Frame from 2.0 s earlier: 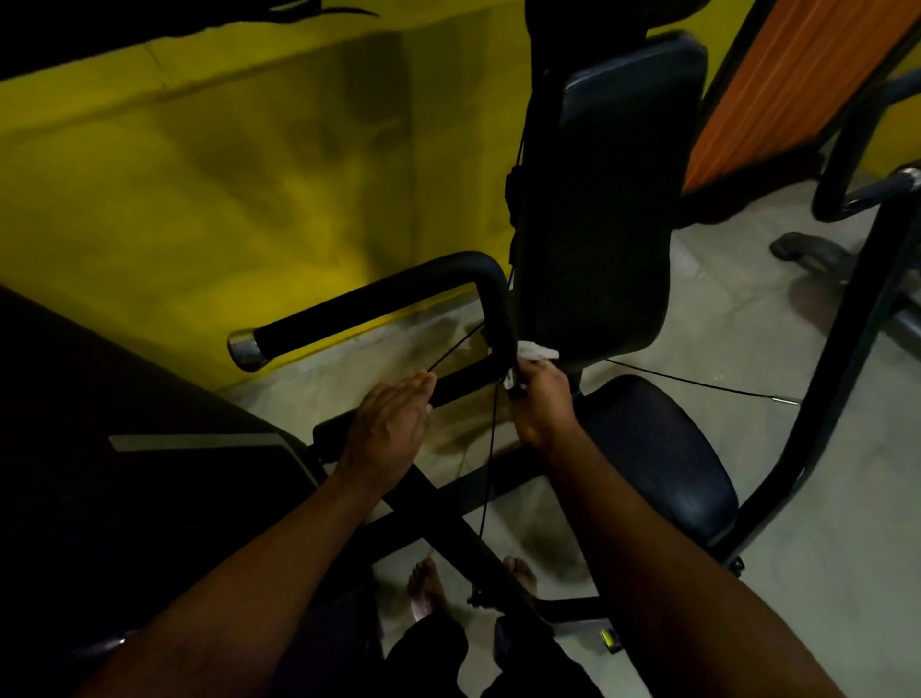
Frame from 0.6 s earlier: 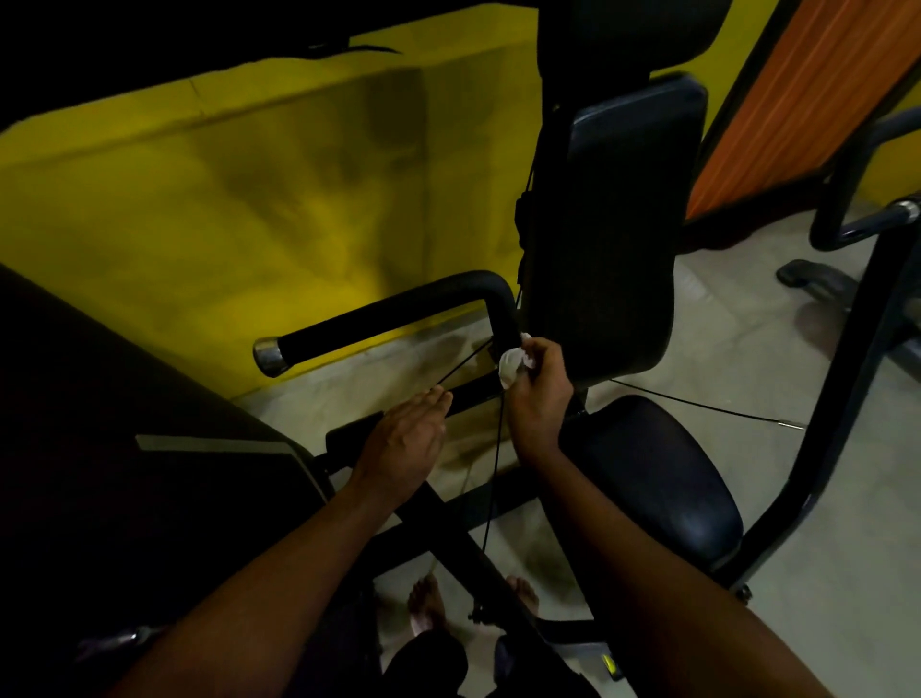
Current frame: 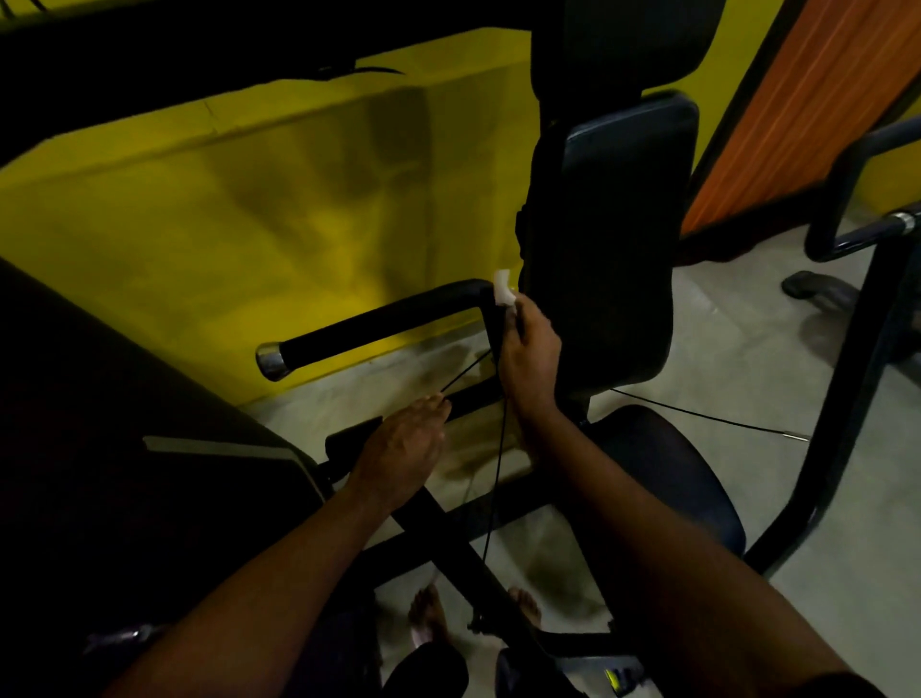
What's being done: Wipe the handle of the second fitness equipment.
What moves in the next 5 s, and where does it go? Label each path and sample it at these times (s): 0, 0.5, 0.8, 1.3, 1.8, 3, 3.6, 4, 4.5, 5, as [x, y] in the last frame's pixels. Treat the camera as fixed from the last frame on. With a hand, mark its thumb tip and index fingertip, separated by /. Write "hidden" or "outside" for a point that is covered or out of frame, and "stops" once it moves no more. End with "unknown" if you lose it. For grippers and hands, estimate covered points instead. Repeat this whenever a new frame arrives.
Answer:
crumpled white wipe: [504, 288] [507, 300] [484, 289] [490, 334] [535, 346] [490, 304] [491, 253] [446, 278] [408, 305] [447, 331]
left hand: [442, 429]/[443, 403] [437, 423]/[442, 398] [441, 421]/[447, 393] [444, 415]/[448, 392] [443, 418]/[447, 391] [439, 418]/[447, 392] [404, 387]/[415, 350] [338, 363]/[328, 320] [282, 367]/[269, 333] [287, 366]/[275, 332]
right hand: [512, 319]/[500, 314] [510, 324]/[508, 315] [494, 323]/[491, 304] [502, 374]/[487, 346] [522, 353]/[506, 348] [495, 361]/[481, 319] [481, 297]/[488, 269] [445, 311]/[448, 282] [438, 305]/[428, 283] [437, 332]/[443, 319]

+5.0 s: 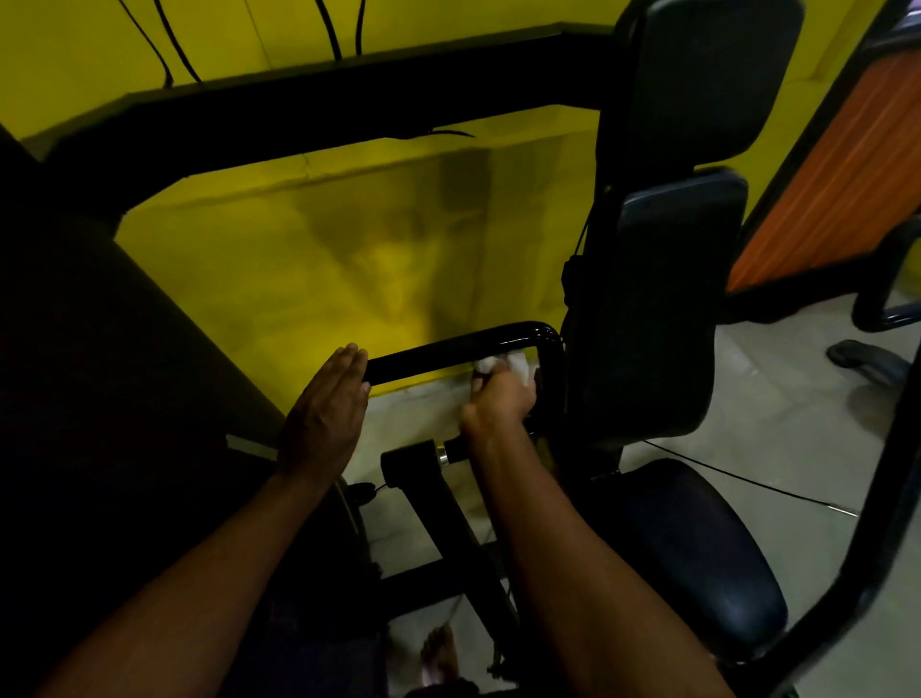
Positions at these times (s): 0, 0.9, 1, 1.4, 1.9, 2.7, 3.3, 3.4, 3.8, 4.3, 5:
crumpled white wipe: [507, 366] [511, 309] [508, 311] [501, 315] [492, 320] [487, 368] [466, 331] [457, 331] [445, 332] [457, 347] [475, 368]
right hand: [496, 366]/[504, 354] [512, 334]/[503, 320] [504, 328]/[491, 321] [497, 312]/[503, 316] [501, 344]/[498, 323] [473, 364]/[483, 351] [481, 361]/[474, 332] [469, 371]/[459, 337] [454, 337]/[448, 335] [457, 323]/[464, 317] [453, 375]/[457, 360]

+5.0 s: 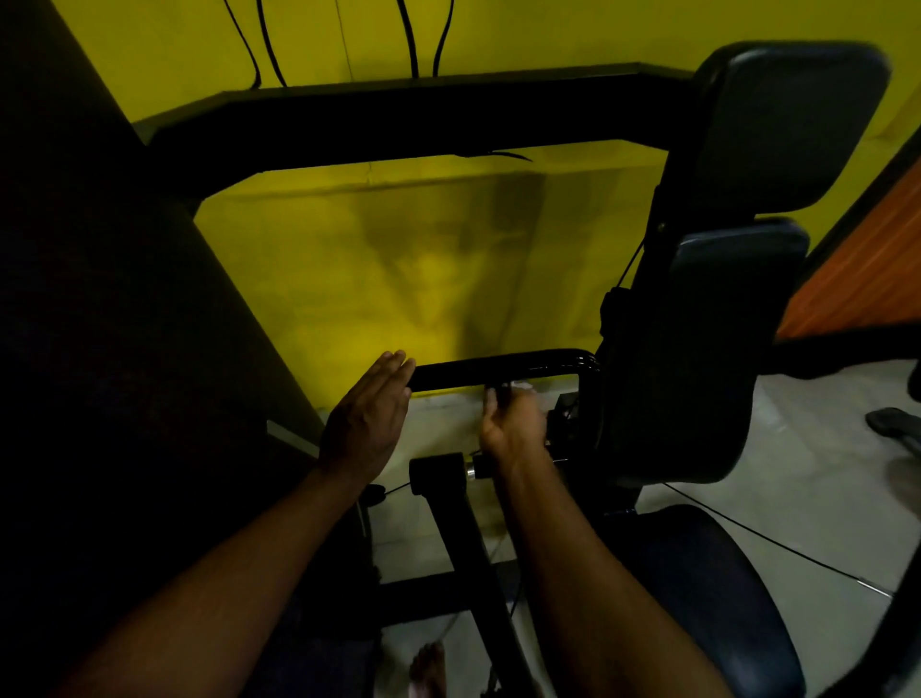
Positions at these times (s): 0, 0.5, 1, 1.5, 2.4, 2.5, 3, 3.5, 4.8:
crumpled white wipe: [515, 387] [487, 381] [438, 359] [446, 357] [471, 369] [479, 391] [436, 397] [420, 368] [456, 403]
right hand: [492, 391]/[499, 378] [480, 390]/[480, 386] [453, 384]/[454, 369] [459, 348]/[474, 341] [471, 398]/[473, 384] [473, 399]/[476, 389] [431, 397]/[432, 390] [425, 401]/[429, 370] [457, 401]/[456, 394]

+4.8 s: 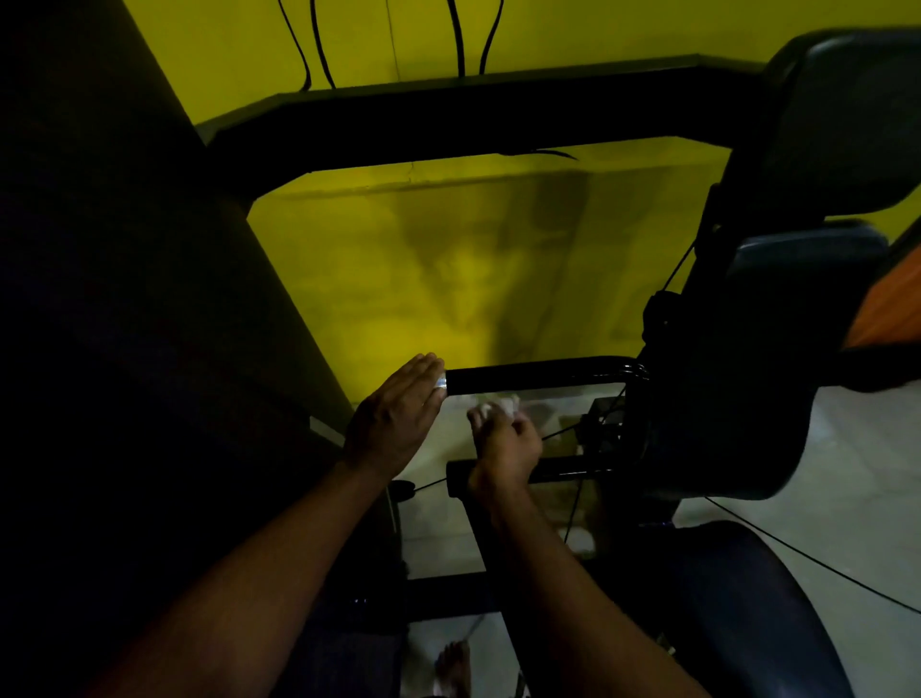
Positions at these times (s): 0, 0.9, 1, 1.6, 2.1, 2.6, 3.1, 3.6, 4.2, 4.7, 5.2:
crumpled white wipe: [497, 409] [522, 440] [565, 474] outside hidden hidden hidden outside outside outside outside
left hand: [437, 386]/[433, 362] [450, 458]/[446, 426] [470, 487]/[467, 454] outside unknown
right hand: [497, 406]/[497, 399] [517, 449]/[515, 456] [551, 483]/[553, 493] outside unknown

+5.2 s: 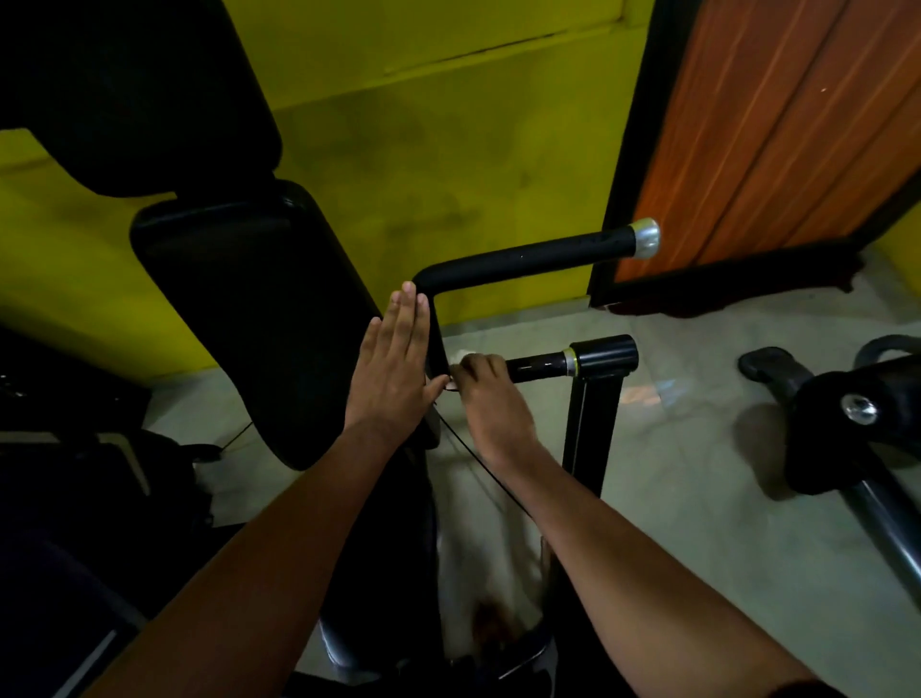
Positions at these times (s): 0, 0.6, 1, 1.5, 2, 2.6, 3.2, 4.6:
crumpled white wipe: [460, 363] [532, 350] [544, 385] [490, 378] [459, 373] [467, 370] [514, 366] [476, 398]
right hand: [470, 400]/[462, 370] [531, 375]/[530, 350] [538, 387]/[554, 377] [488, 375]/[501, 377] [455, 380]/[450, 378] [481, 361]/[486, 359] [533, 371]/[520, 347] [473, 397]/[477, 393]

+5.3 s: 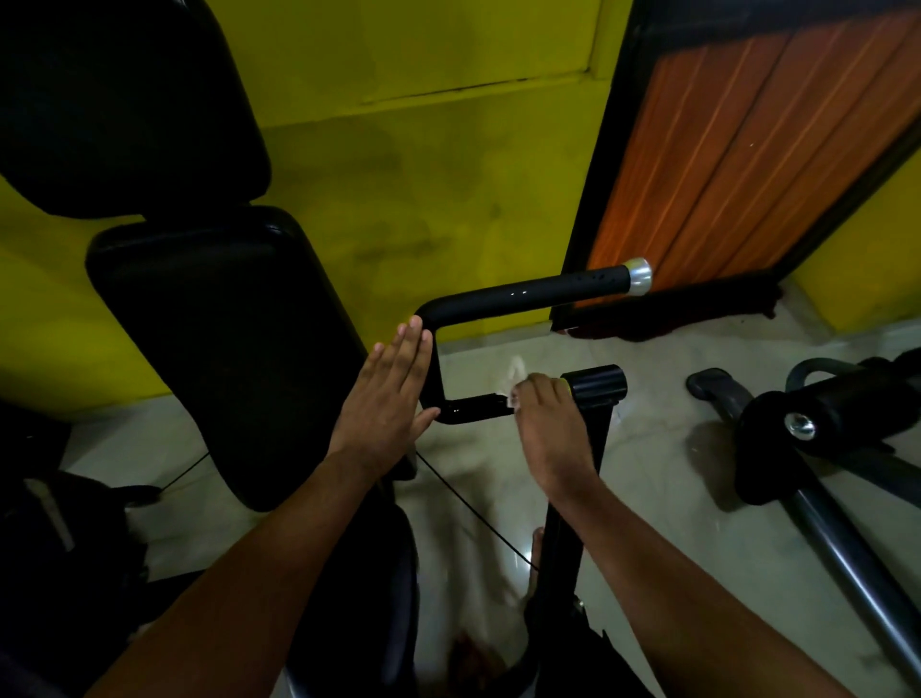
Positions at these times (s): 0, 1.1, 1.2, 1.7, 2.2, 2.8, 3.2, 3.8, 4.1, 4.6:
crumpled white wipe: [515, 377] [412, 374] [407, 366] [447, 356] [446, 351] [410, 373] [414, 401] [445, 366] [444, 350] hidden
left hand: [437, 410]/[419, 330] [412, 325]/[444, 281] [410, 328]/[443, 286] [410, 331]/[439, 289] [416, 328]/[446, 285] [412, 332]/[436, 290] [415, 341]/[438, 289] stops
right hand: [529, 415]/[523, 391] [407, 383]/[404, 363] [406, 377]/[401, 361] [446, 369]/[442, 356] [444, 355]/[427, 350] [403, 386]/[405, 383] [420, 420]/[416, 401] [448, 363]/[444, 361] [443, 347]/[435, 344] unknown

